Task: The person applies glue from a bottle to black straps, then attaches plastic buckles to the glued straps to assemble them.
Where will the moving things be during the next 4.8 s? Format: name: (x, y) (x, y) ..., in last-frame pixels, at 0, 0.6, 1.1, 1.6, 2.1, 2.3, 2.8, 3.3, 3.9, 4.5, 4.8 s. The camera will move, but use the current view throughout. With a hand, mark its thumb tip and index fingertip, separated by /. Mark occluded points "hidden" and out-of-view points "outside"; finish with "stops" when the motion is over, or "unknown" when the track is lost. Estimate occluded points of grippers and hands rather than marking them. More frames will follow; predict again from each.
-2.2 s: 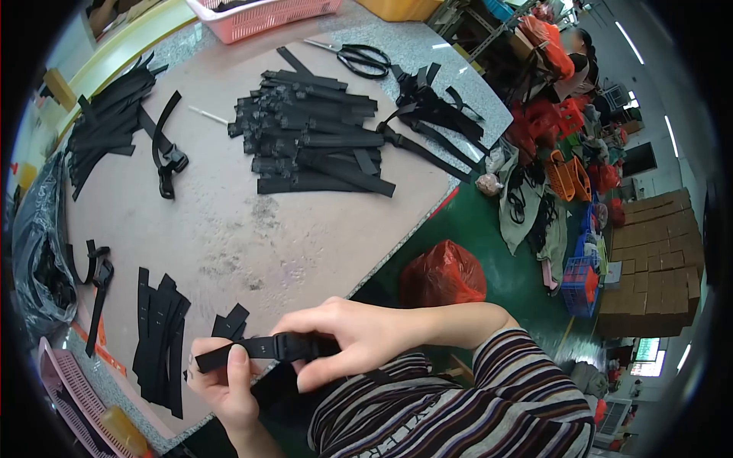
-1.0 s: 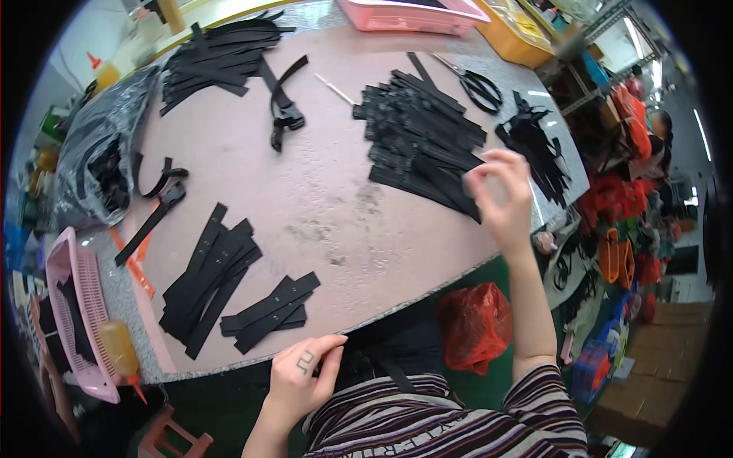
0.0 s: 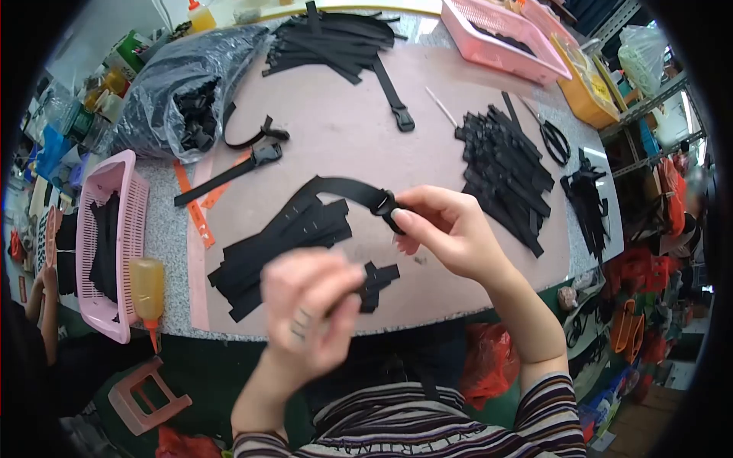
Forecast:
black strap with buckle: (372, 198) (392, 303) (391, 325) (401, 336) (404, 336) (398, 335) (373, 347) (352, 355) (365, 335) (367, 345) (370, 343)
yellow glue bottle with orange nozzle: (147, 291) (147, 291) (147, 291) (147, 291) (147, 291) (147, 291) (147, 291) (157, 288) (128, 329) (230, 314) (220, 317)
left hand: (350, 294)/(357, 270) (383, 310)/(364, 295) (390, 333)/(379, 308) (382, 354)/(385, 343) (372, 347)/(384, 364) (379, 346)/(378, 347) (126, 271)/(124, 268) (163, 289)/(129, 271) (118, 378)/(107, 272) (215, 354)/(220, 256) (205, 357)/(212, 256)
right hand: (399, 217)/(390, 212) (425, 313)/(419, 291) (416, 337)/(407, 315) (415, 340)/(402, 324) (410, 326)/(401, 306) (406, 340)/(395, 311) (394, 332)/(371, 315) (378, 338)/(357, 323) (386, 324)/(372, 304) (382, 342)/(366, 323) (385, 338)/(367, 319)

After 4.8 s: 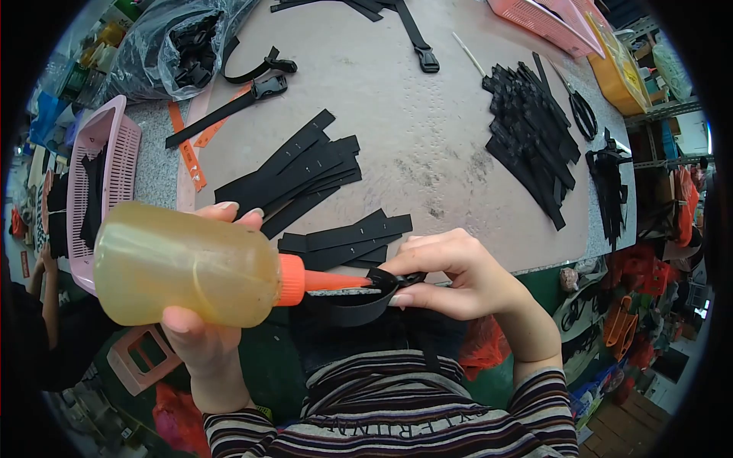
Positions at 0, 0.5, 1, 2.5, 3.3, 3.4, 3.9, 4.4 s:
black strap with buckle: (376, 307) (375, 307) (377, 309) (406, 129) (346, 82) stops
black strap with buckle: (418, 41) (418, 41) (418, 41) (418, 41) (436, 43) (443, 73) (423, 237) (463, 290)
yellow glue bottle with orange nozzle: (197, 269) (200, 284) (206, 291) (140, 208) stops
left hand: (164, 324)/(192, 196) (190, 340)/(190, 204) (199, 345)/(184, 201) (154, 208)/(123, 184) (328, 255)/(329, 235) (329, 246)/(330, 223) (386, 243)/(409, 223) (450, 325)/(453, 294)
right hand: (395, 302)/(375, 277) (393, 305)/(373, 274) (396, 309)/(375, 276) (442, 144)/(431, 97) (439, 58)/(455, 51) (461, 92)/(471, 76) (466, 248)/(454, 220) (463, 305)/(439, 300)

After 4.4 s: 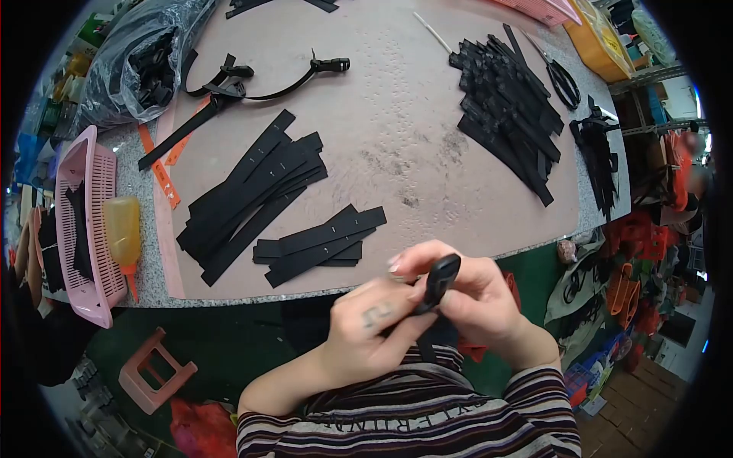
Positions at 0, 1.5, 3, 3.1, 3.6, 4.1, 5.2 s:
black strap with buckle: (438, 284) (407, 309) (408, 300) (410, 298) (405, 310) (408, 319) (409, 318)
left hand: (431, 320)/(429, 288) (382, 311)/(385, 305) (369, 294)/(379, 296) (368, 293)/(377, 295) (381, 325)/(387, 314) (385, 334)/(389, 320) (389, 322)/(393, 317)
right hand: (438, 301)/(412, 298) (415, 309)/(402, 311) (418, 313)/(401, 306) (421, 313)/(403, 305) (413, 315)/(397, 309) (416, 323)/(399, 318) (415, 328)/(395, 315)

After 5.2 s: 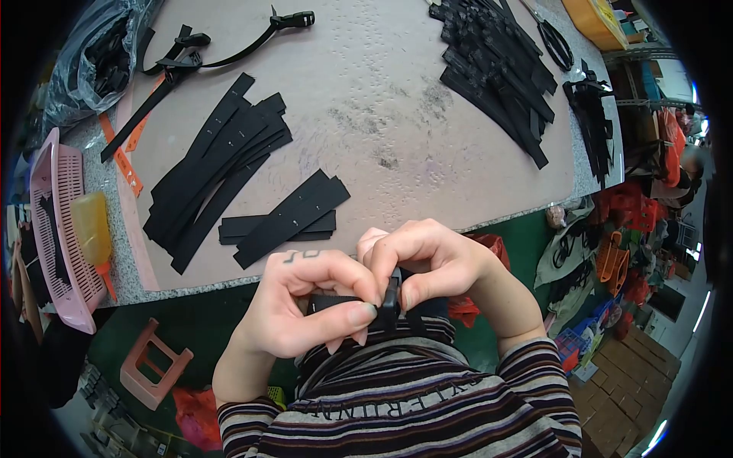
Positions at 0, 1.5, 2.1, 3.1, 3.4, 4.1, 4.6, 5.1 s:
black strap with buckle: (389, 303) (389, 295) (372, 266) (356, 274) (373, 274) (373, 285) (382, 298) (360, 302)
left hand: (367, 307)/(371, 301) (362, 319)/(363, 283) (351, 301)/(329, 292) (350, 291)/(316, 241) (360, 283)/(347, 243) (345, 269)/(321, 264) (353, 297)/(316, 287) (346, 309)/(351, 308)
right hand: (399, 311)/(375, 296) (387, 291)/(381, 281) (383, 281)/(394, 264) (374, 296)/(376, 273) (378, 293)/(383, 267) (406, 287)/(397, 275) (403, 304)/(399, 280) (386, 305)/(392, 295)

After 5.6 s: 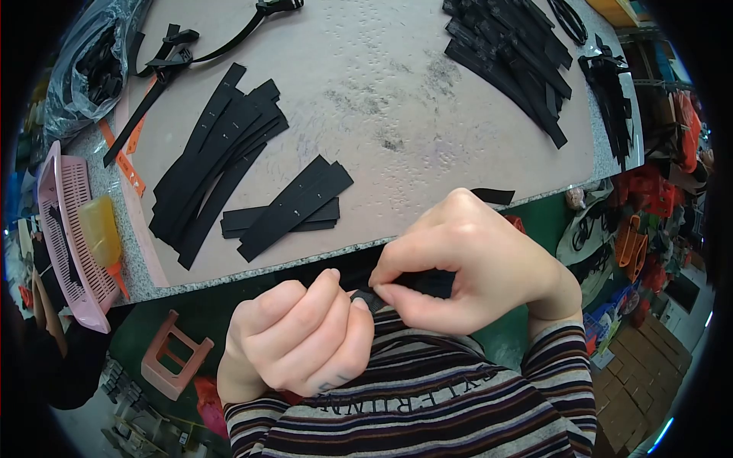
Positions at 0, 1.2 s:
left hand: (353, 301)/(358, 309) (354, 301)/(336, 281)
right hand: (398, 290)/(404, 284) (393, 319)/(386, 296)

